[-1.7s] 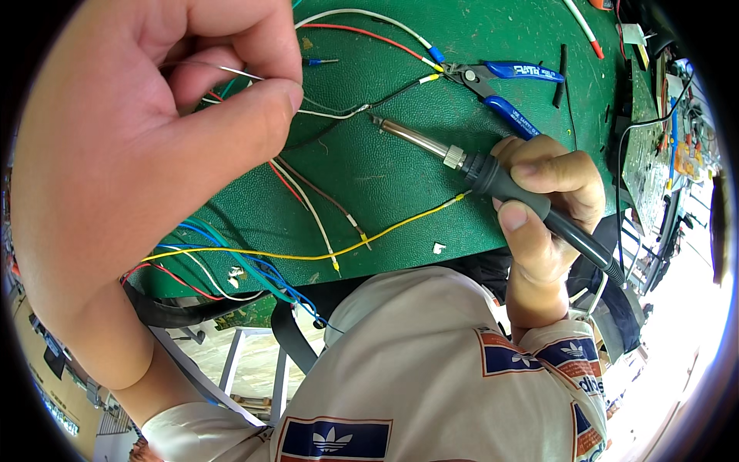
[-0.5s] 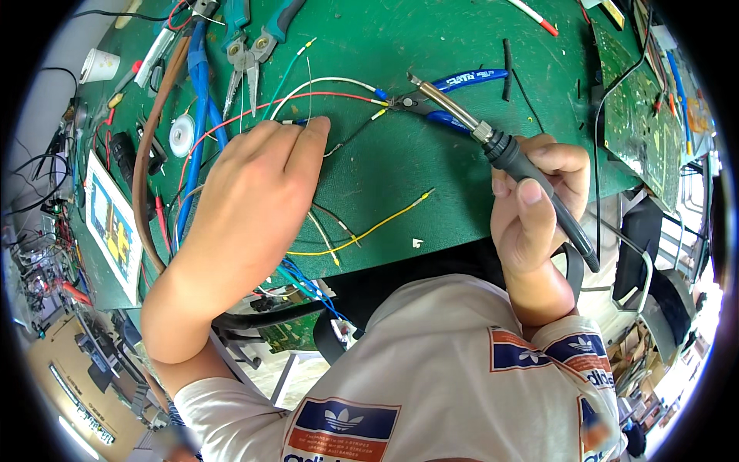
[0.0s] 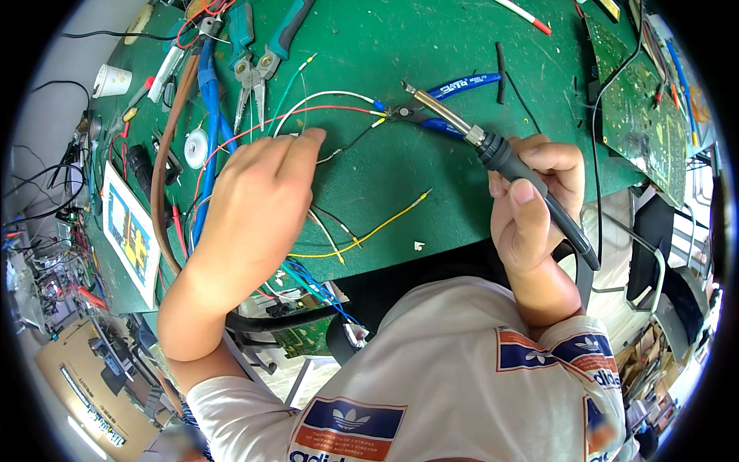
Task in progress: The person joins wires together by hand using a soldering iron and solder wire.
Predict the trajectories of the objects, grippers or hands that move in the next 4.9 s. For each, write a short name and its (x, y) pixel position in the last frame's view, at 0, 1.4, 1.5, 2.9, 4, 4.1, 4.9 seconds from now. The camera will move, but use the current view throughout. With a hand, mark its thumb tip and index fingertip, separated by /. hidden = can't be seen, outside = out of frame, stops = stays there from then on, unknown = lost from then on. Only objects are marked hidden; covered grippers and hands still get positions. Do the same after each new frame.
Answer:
thin solder wire: (305, 106) (255, 154) (258, 152) hidden (306, 131) (307, 130) (313, 129)
spliced white-and-black wire with yellow tip: (337, 152) (335, 152) (335, 150) (350, 180) stops
thin black wire: hidden (314, 159) (315, 157) (324, 194) stops
left hand: (288, 174)/(318, 132) (294, 168)/(303, 127) (295, 167)/(304, 126) (293, 176)/(295, 147) (288, 189)/(301, 165) (289, 189)/(301, 165) (298, 201)/(308, 166)
right hand: (515, 188)/(531, 156) (529, 197)/(542, 164) stops

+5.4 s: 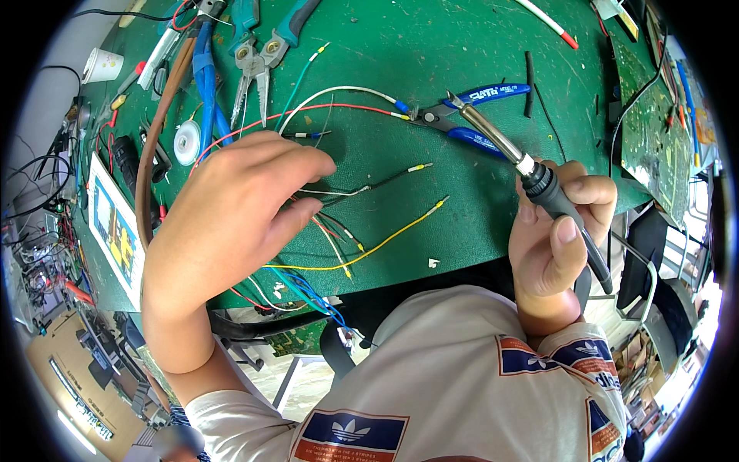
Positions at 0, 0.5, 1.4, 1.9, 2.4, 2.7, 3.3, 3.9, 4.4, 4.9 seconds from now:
spliced white-and-black wire with yellow tip: (365, 187) (365, 187) (365, 187) (365, 187) (365, 187) (365, 187) (367, 187) (356, 166) (367, 185) (367, 185)

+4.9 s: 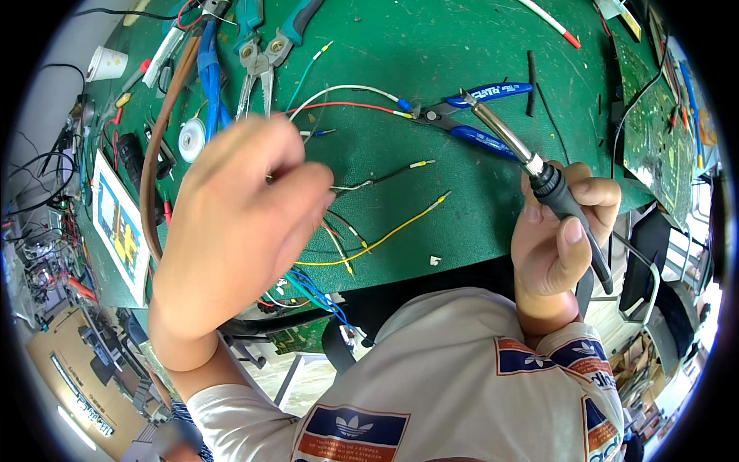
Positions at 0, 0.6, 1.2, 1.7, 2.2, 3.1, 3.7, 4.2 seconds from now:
spliced white-and-black wire with yellow tip: (367, 182) (366, 183) (348, 148) (333, 143) (360, 167) (326, 180) (358, 162) (361, 176)
thin black wire: hidden hidden hidden hidden hidden (294, 191) (328, 167) (327, 172)
left hand: (309, 204)/(312, 176) (318, 209)/(314, 196) (293, 180)/(292, 165) (286, 183)/(282, 169) (312, 197)/(329, 166) (297, 191)/(287, 182) (304, 177)/(300, 176) (304, 186)/(303, 174)

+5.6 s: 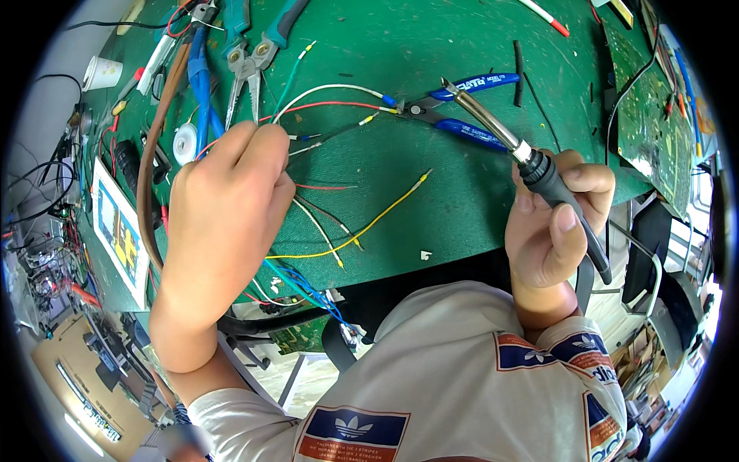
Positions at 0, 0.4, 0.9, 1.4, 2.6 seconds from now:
soldering iron: (536, 171) (536, 169) (537, 169) (534, 169) (548, 134)
spliced white-and-black wire with yellow tip: (315, 146) (309, 134) (313, 139) (306, 131) (308, 139)
left hand: (263, 174)/(261, 169) (261, 166)/(255, 168) (264, 173)/(261, 177) (270, 167)/(265, 165) (268, 158)/(262, 158)
right hand: (566, 221)/(571, 176) (566, 221)/(572, 177) (565, 210)/(573, 173) (564, 223)/(570, 177) (532, 197)/(546, 133)

